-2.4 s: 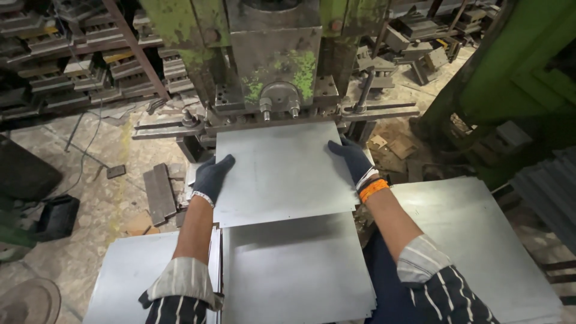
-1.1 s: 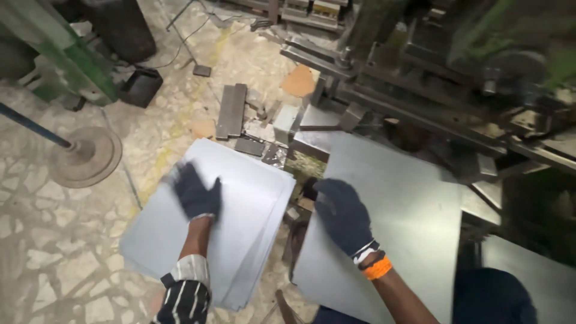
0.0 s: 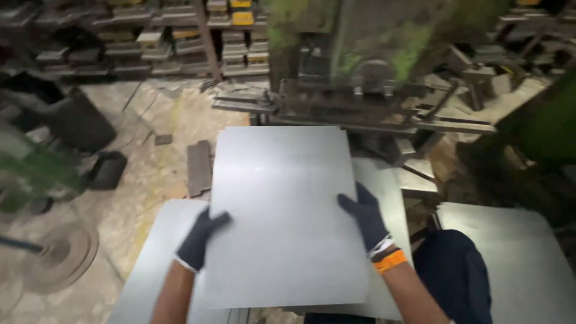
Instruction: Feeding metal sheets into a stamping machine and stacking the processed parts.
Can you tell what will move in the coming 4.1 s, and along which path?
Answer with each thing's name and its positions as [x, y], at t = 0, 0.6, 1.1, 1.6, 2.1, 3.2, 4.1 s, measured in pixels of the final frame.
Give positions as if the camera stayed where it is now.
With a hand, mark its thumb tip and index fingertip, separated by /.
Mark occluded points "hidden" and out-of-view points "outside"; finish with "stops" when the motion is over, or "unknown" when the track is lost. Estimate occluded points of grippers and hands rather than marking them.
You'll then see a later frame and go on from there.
notched steel sheet: [284, 216] [359, 181] [359, 184] [357, 182] [356, 161] stops
left hand: [229, 212]/[223, 203] [321, 166]/[297, 162] [317, 167]/[296, 163] [308, 170]/[290, 165] [319, 147]/[304, 142] [317, 144]/[302, 141] [313, 144]/[300, 142]
right hand: [331, 197]/[349, 181] [416, 181]/[427, 169] [411, 171]/[419, 162] [409, 184]/[416, 172] [407, 145]/[409, 142] [403, 142]/[406, 140] [402, 142]/[406, 141]

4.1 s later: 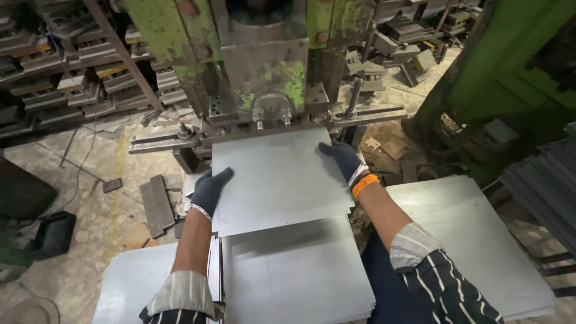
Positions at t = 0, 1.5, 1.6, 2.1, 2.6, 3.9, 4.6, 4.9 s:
notched steel sheet: [279, 178] [305, 250] [315, 246] [356, 224] [361, 214] [305, 246] [250, 267] [252, 229]
notched steel sheet: hidden hidden [231, 219] [247, 247] [244, 254] [223, 229] [176, 238] [165, 204]
left hand: [233, 170]/[223, 168] [231, 241]/[227, 235] [241, 218]/[248, 221] [250, 225]/[211, 213] [186, 244]/[186, 246] [197, 233]/[195, 236] [190, 257]/[171, 262] [184, 229]/[177, 233]
right hand: [320, 147]/[325, 145] [358, 225]/[362, 211] [359, 217]/[376, 206] [410, 198]/[405, 188] [368, 174]/[357, 153] [329, 165]/[338, 173] [297, 204]/[314, 193] [291, 185]/[323, 169]

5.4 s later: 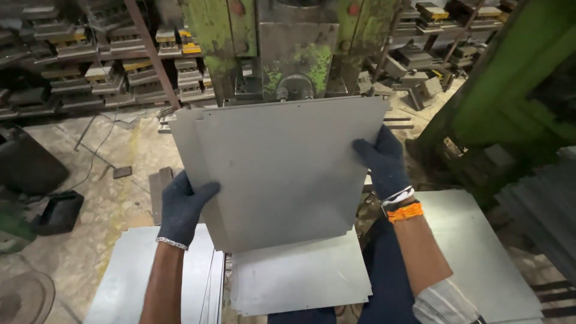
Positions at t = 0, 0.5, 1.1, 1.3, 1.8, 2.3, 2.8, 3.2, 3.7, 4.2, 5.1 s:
notched steel sheet: [286, 171] [300, 248] [299, 274] [298, 275] [296, 275] [298, 274] [296, 278] [285, 282] [286, 283] stops
notched steel sheet: [191, 157] [221, 274] [224, 293] [227, 296] [224, 298] [225, 302] [222, 304] hidden hidden hidden hidden
left hand: [219, 187]/[206, 175] [237, 221]/[222, 204] [246, 215]/[234, 192] [248, 210]/[236, 194] [239, 210]/[234, 189] [238, 206]/[236, 193] [229, 207]/[229, 199] [213, 215]/[213, 208] [219, 213]/[219, 207] [219, 214]/[218, 208] [215, 220]/[218, 207]
right hand: [354, 143]/[364, 124] [345, 172]/[353, 148] [331, 194]/[332, 178] [331, 193]/[331, 182] [335, 193]/[332, 181] [331, 188]/[330, 181] [323, 191]/[323, 183] [308, 192]/[307, 185] [313, 194]/[312, 187] [315, 196]/[316, 190] [328, 202]/[325, 190]

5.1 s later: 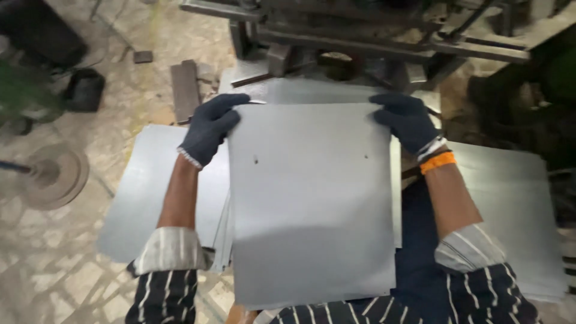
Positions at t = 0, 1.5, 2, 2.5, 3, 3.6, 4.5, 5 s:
notched steel sheet: [311, 200] [311, 200] [312, 204] [308, 196] [310, 197] [314, 200] [318, 201] [426, 159]
left hand: [239, 111]/[244, 97] [245, 119]/[247, 100] [247, 122]/[248, 106] [236, 118]/[238, 102] [242, 119]/[245, 103] [235, 115]/[242, 101] [254, 157]/[246, 153] [198, 124]/[199, 120]
right hand: [377, 117]/[378, 103] [387, 114]/[379, 89] [389, 107]/[381, 91] [381, 104]/[375, 87] [385, 104]/[379, 86] [374, 110]/[372, 90] [389, 157]/[392, 150] [473, 55]/[472, 40]

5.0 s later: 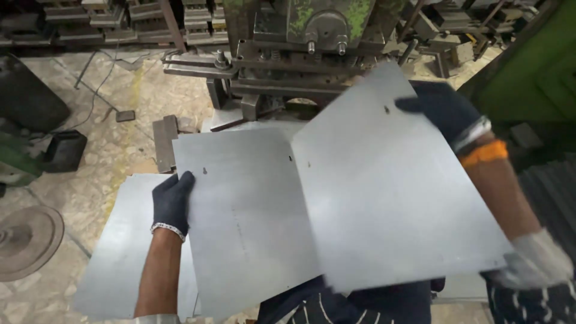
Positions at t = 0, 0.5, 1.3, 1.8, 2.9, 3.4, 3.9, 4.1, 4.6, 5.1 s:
notched steel sheet: [392, 189] [346, 177] [290, 214] [305, 206] [311, 199] [306, 208] stops
notched steel sheet: [248, 216] [262, 211] hidden hidden hidden hidden hidden hidden hidden hidden
notched steel sheet: [135, 245] [135, 245] [135, 245] [135, 245] [135, 245] [135, 245] [135, 245] [135, 245] [159, 252] [196, 223]
left hand: [189, 178]/[189, 175] [204, 182]/[195, 177] [237, 182]/[222, 186] [261, 172]/[249, 169] [273, 212]/[244, 185] [253, 196]/[243, 188] [89, 204]/[78, 200] [94, 214]/[62, 204] [181, 246]/[159, 236] [138, 236]/[136, 236]
right hand: [403, 106]/[401, 95] [339, 89]/[347, 85] [347, 169]/[357, 162] [349, 179]/[365, 167] [362, 212]/[374, 201] [324, 205]/[336, 180] [206, 241]/[209, 228] [213, 243]/[206, 242] [208, 259]/[217, 262] [244, 196]/[242, 201]

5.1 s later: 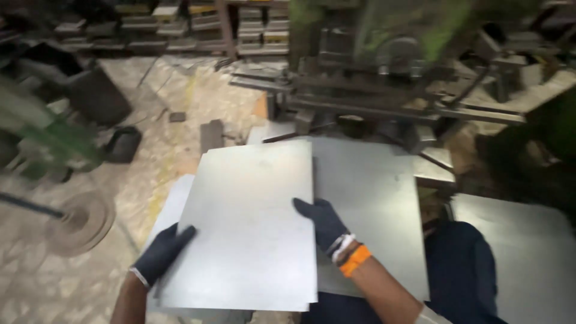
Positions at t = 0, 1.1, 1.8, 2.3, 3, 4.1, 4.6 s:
notched steel sheet: [248, 225] [373, 140] [375, 139] [372, 141] [359, 214] [343, 215] [343, 215]
notched steel sheet: [173, 202] [173, 202] [173, 202] [173, 202] [173, 202] [173, 202] [201, 259]
left hand: [191, 230]/[187, 229] [317, 124]/[307, 120] [322, 122]/[310, 121] [321, 121]/[307, 121] [308, 186]/[297, 185] [161, 220]/[141, 213] [185, 212]/[148, 215]
right hand: [298, 204]/[294, 208] [423, 127]/[430, 119] [422, 127]/[428, 120] [419, 124]/[420, 119] [410, 187]/[417, 180] [244, 239]/[242, 236] [249, 264]/[253, 249]

